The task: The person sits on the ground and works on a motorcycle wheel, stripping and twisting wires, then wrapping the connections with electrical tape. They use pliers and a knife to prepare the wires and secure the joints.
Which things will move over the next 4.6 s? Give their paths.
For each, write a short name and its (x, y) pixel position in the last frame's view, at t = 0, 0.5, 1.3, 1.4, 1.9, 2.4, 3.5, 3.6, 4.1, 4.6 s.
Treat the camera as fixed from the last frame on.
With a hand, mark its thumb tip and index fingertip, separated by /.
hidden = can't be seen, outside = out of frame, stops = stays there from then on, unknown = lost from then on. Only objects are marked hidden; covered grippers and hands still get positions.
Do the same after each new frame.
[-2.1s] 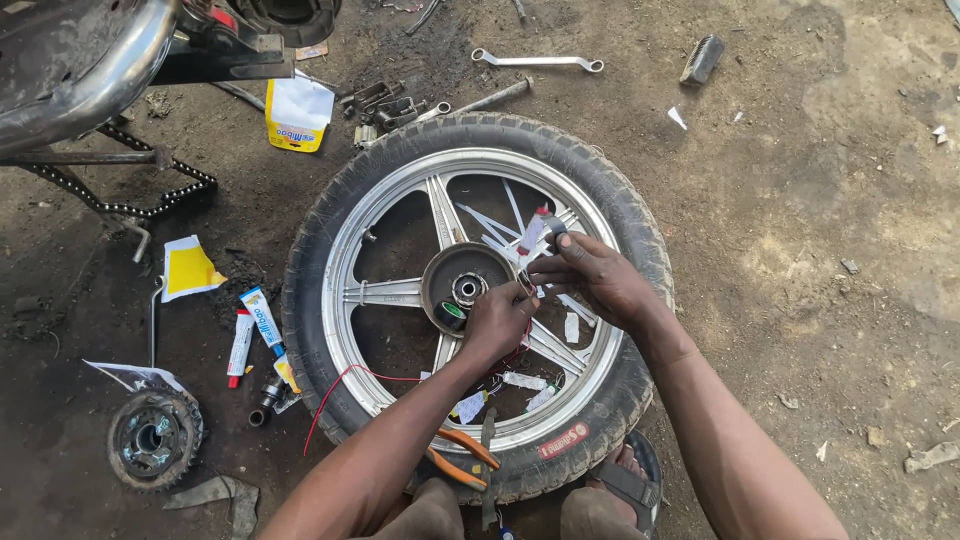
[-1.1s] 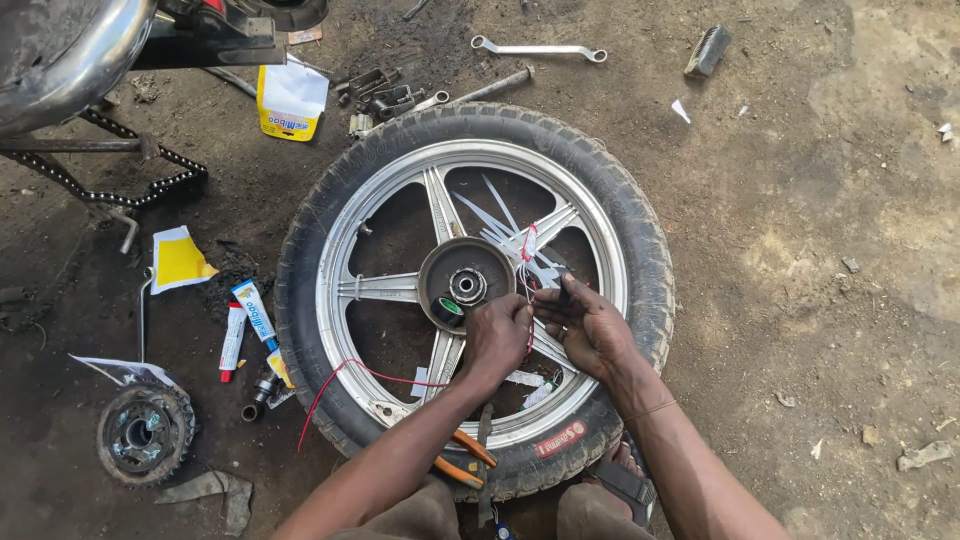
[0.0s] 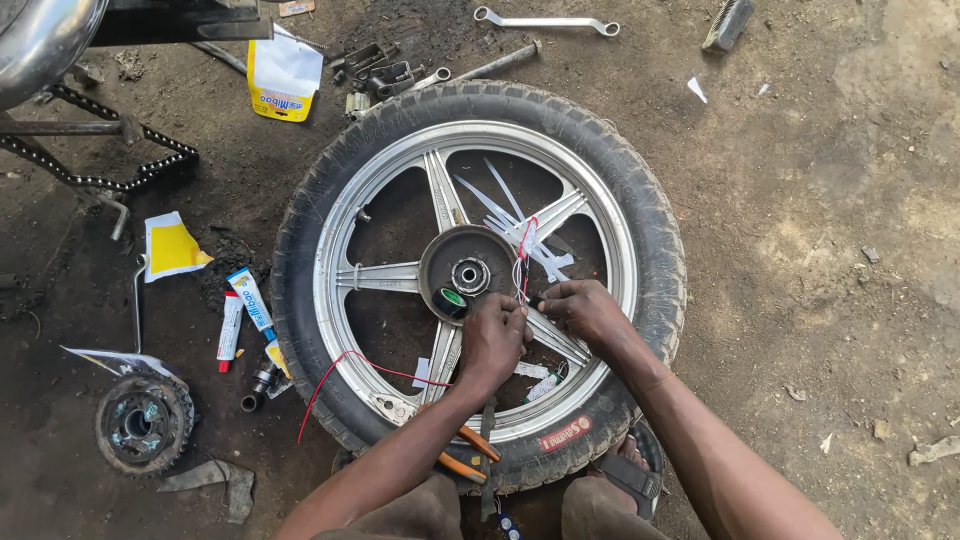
LED modules with red and white wires: (522, 279) (526, 279) (539, 281) (541, 281) (546, 282) (543, 279) (564, 288) (561, 283) (552, 290) (544, 283)
left hand: (520, 309)/(520, 314) (523, 311)/(525, 310) (528, 316)/(532, 313) (531, 316)/(533, 316) (535, 305)/(539, 299) (534, 303)/(545, 304) (539, 286)/(548, 293) (536, 287)/(544, 290) (539, 287)/(542, 289) (535, 294)/(537, 299)
right hand: (537, 307)/(539, 305) (543, 305)/(538, 301) (536, 296)/(540, 300) (538, 295)/(543, 299) (545, 295)/(549, 299) (540, 293)/(549, 298) (547, 285)/(563, 286) (554, 292)/(567, 295) (550, 300)/(558, 291) (558, 287)/(557, 278)

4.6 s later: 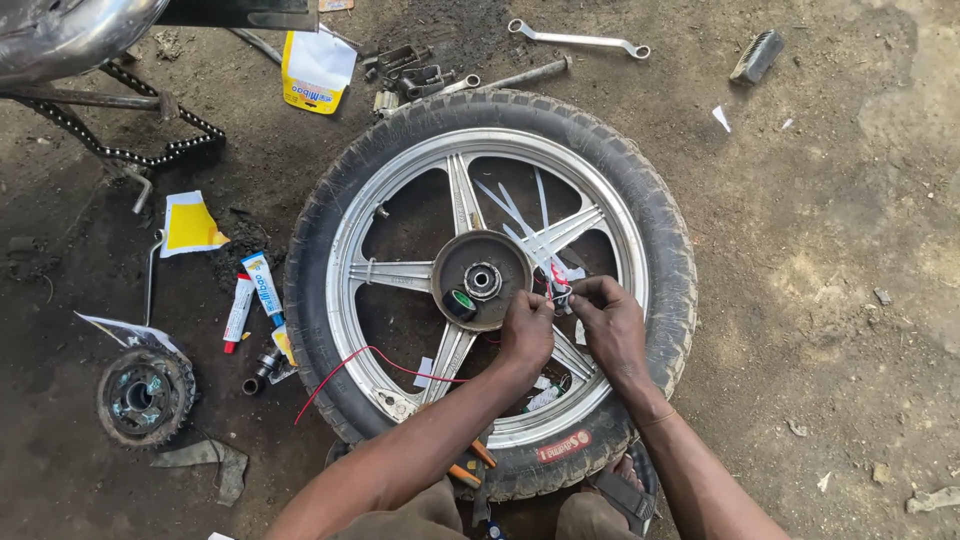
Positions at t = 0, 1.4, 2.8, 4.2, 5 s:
right hand: (573, 299)/(573, 289) (549, 296)/(543, 297) (563, 301)/(557, 305) (553, 304)/(553, 308) (558, 299)/(564, 314)

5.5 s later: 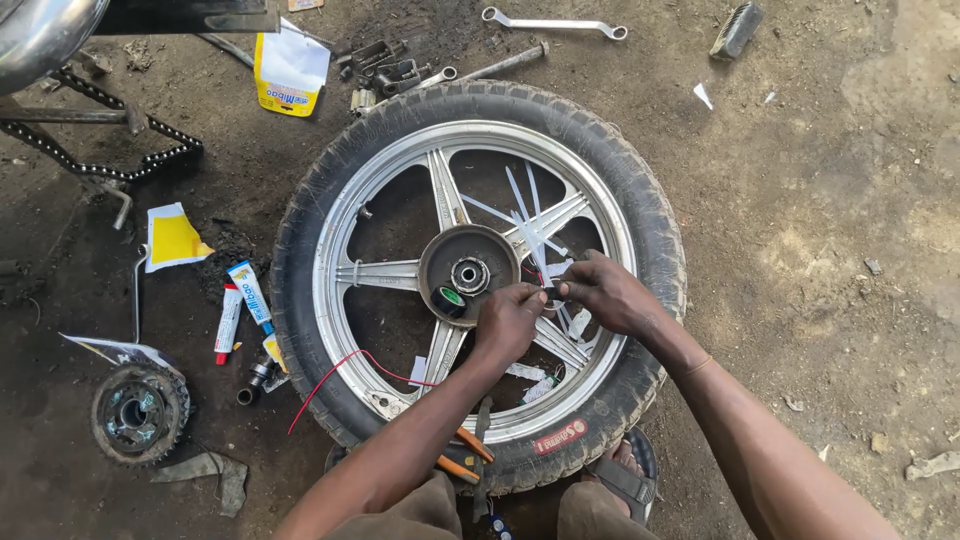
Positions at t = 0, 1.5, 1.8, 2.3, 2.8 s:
LED modules with red and white wires: (552, 297) (538, 301) (532, 310) (538, 316) (542, 309)
long red wire: (362, 351) (362, 351) (366, 349) (390, 344) (403, 371)
left hand: (540, 297)/(548, 302) (532, 303)/(545, 309) (527, 302)/(549, 315) (532, 314)/(553, 324) (534, 314)/(551, 324)
right hand: (560, 285)/(561, 299) (530, 296)/(535, 303) (528, 296)/(531, 305) (549, 319)/(553, 314) (553, 306)/(576, 301)

